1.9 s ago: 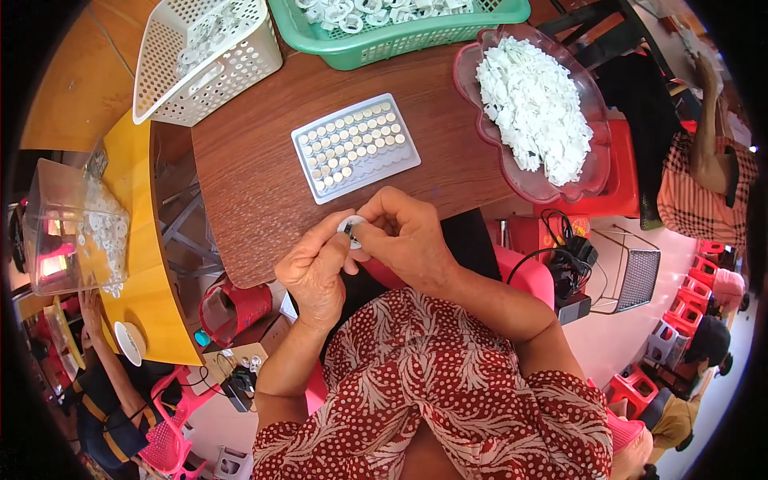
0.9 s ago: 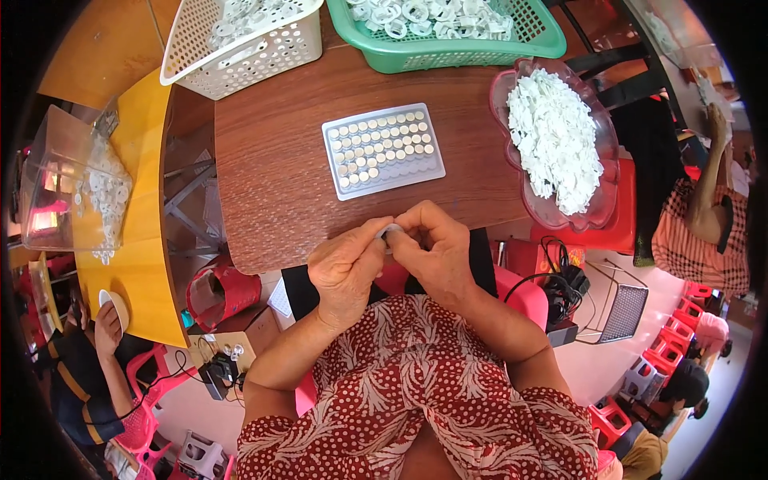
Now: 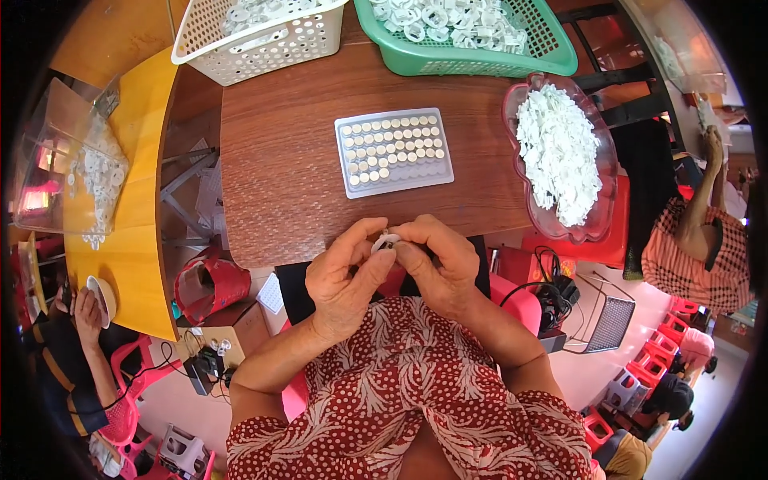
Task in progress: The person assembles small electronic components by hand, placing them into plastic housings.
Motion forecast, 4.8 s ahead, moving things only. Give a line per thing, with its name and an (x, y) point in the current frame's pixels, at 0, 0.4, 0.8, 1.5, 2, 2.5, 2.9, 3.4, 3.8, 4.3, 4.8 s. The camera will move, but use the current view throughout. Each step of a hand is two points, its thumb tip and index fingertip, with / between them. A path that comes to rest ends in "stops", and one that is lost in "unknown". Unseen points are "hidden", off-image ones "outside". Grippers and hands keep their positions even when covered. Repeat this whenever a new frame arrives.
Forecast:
round white plastic housing: (385, 244) (388, 251) (382, 252) (365, 254) (365, 251) (371, 259) (376, 251) (374, 239) (378, 236) (378, 234) (385, 246)
left hand: (388, 254)/(377, 221) (390, 265)/(367, 236) (374, 262)/(364, 246) (357, 258)/(352, 236) (354, 257)/(353, 234) (358, 263)/(356, 246) (362, 255)/(359, 238) (370, 249)/(365, 213) (370, 242)/(380, 218) (375, 256)/(372, 217) (380, 267)/(376, 230)
right hand: (399, 245)/(397, 231) (400, 255)/(402, 240) (392, 255)/(395, 244) (382, 258)/(385, 245) (383, 249)/(384, 244) (388, 257)/(390, 247) (391, 248)/(391, 238) (392, 243)/(396, 228) (394, 240)/(395, 228) (389, 248)/(389, 233) (388, 255)/(395, 250)

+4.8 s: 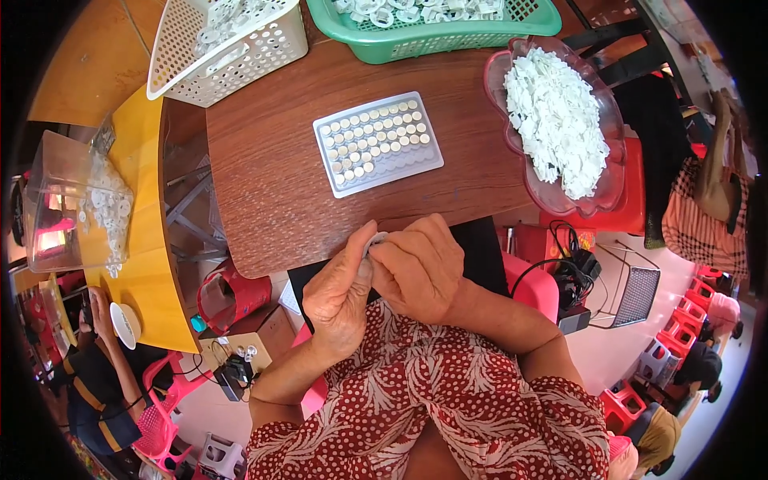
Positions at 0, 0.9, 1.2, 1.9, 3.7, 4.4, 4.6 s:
round white plastic housing: (376, 242) (377, 253) (379, 258) (374, 248) (379, 246) (379, 242) (384, 238)
left hand: (373, 264)/(365, 227) (378, 270)/(368, 232) (383, 273)/(372, 237) (378, 262)/(371, 224) (372, 254)/(378, 225) (380, 260)/(377, 219) (386, 260)/(382, 218)
right hand: (381, 251)/(383, 246) (382, 252)/(386, 231) (382, 257)/(385, 240) (389, 255)/(385, 227) (396, 243)/(391, 228) stops

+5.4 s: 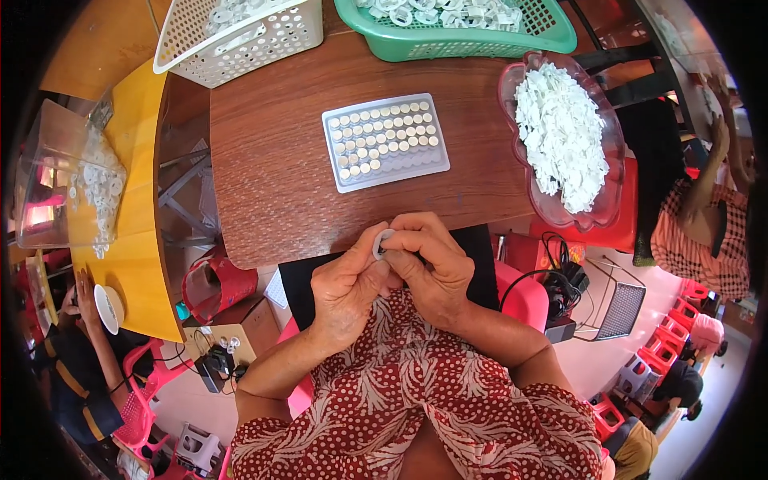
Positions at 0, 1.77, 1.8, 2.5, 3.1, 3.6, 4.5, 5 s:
round white plastic housing: (383, 242) (386, 238) (385, 238) (386, 200) (391, 212) (370, 213) (382, 220) (373, 215)
small white plastic cover: hidden hidden hidden (413, 225) (404, 244) (397, 225) (396, 221) (390, 224)
left hand: (388, 265)/(382, 220) (382, 240)/(387, 219) (381, 240)/(386, 219) (404, 230)/(380, 175) (401, 232)/(391, 191) (383, 238)/(367, 195) (396, 244)/(381, 202) (391, 242)/(373, 197)
right hand: (391, 253)/(388, 242) (549, 163)/(556, 165) (551, 162)/(558, 163) (428, 231)/(425, 229) (410, 252)/(408, 236) (405, 228)/(408, 224) (405, 222)/(400, 216) (401, 226)/(396, 214)

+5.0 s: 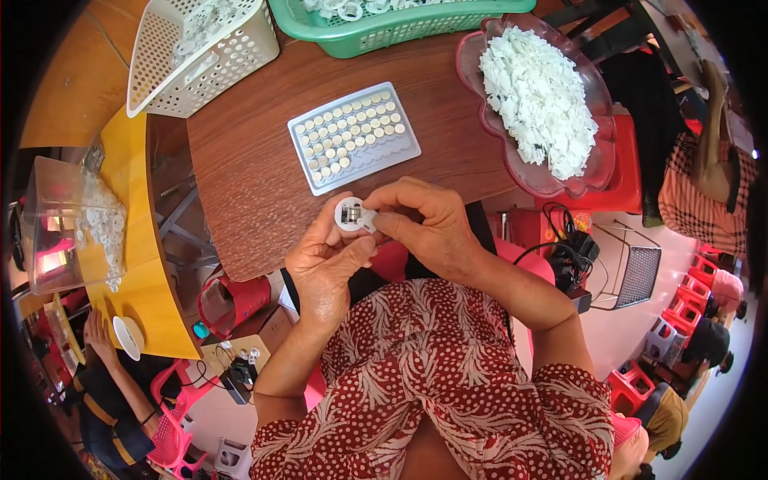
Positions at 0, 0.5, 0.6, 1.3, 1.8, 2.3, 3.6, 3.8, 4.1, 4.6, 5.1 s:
round white plastic housing: (350, 214) (356, 217) (359, 219) (353, 219) (353, 222) (350, 221) (359, 231) (358, 228) (301, 163) hidden hidden
left hand: (372, 238)/(349, 195) (372, 238)/(353, 197) (371, 237)/(356, 198) (363, 234)/(354, 198) (363, 237)/(353, 200) (349, 232)/(354, 205) (353, 227)/(355, 207) (349, 223)/(352, 204) (281, 155)/(284, 136) (195, 55)/(174, 33) (274, 145)/(259, 110)
right hand: (378, 220)/(372, 209) (384, 219)/(378, 206) (381, 214)/(377, 207) (370, 223)/(364, 211) (369, 226)/(364, 212) (368, 228)/(362, 213) (372, 225)/(376, 221) (368, 219)/(371, 214) (363, 171)/(362, 156) outside outside

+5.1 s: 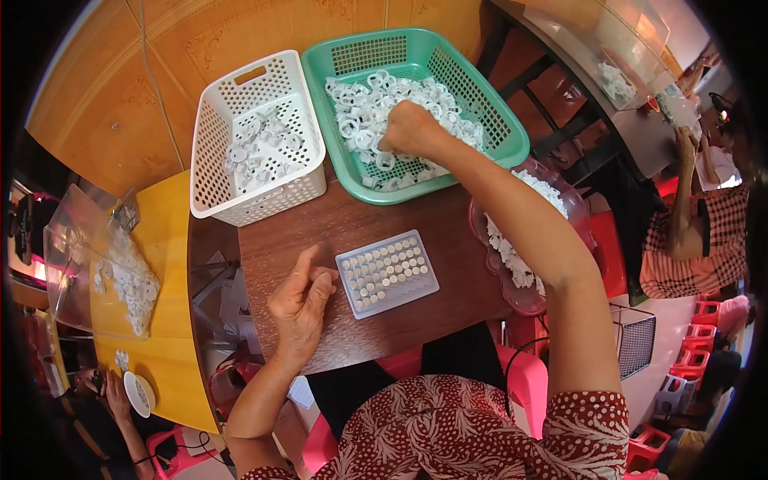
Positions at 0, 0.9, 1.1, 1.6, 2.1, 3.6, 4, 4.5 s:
round white plastic housing: hidden (379, 337) (383, 350) (396, 378) (393, 379) (377, 357) (380, 367) (378, 364)
left hand: (327, 278)/(314, 246) (381, 346)/(368, 315) (380, 360)/(367, 332) (394, 391)/(384, 363) (390, 381)/(392, 362) (376, 364)/(371, 339) (382, 377)/(375, 352) (380, 374)/(375, 350)
right hand: (388, 143)/(393, 141) (393, 337)/(377, 328) (405, 349)/(392, 336) (409, 378)/(406, 371) (405, 371)/(405, 369) (392, 355)/(396, 352) (392, 382)/(399, 377) (391, 379)/(390, 371)

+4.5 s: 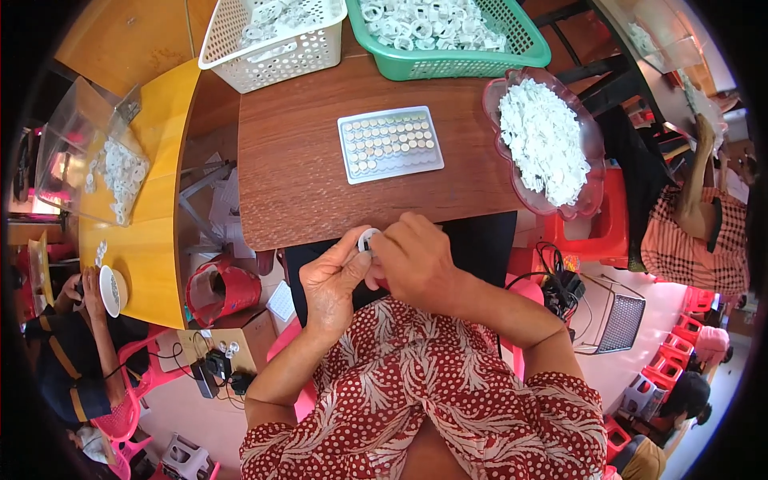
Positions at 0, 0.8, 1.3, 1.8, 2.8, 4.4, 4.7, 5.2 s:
round white plastic housing: (368, 241) (348, 222) (349, 220) (364, 216) (370, 229) (369, 224) stops
silver button cell batteries: (372, 164) hidden hidden (372, 211) (372, 231) hidden (367, 225) (366, 225)
left hand: (368, 254)/(367, 226) (343, 229)/(346, 207) (342, 225)/(349, 207) (358, 224)/(362, 202) (368, 243)/(367, 214) (370, 236)/(370, 210) (362, 230)/(365, 206) (357, 232)/(362, 208)
right hand: (380, 262)/(381, 247) (382, 170)/(381, 167) (379, 169)/(382, 168) (385, 211)/(384, 201) (384, 234)/(385, 225) (377, 221)/(381, 218) stops

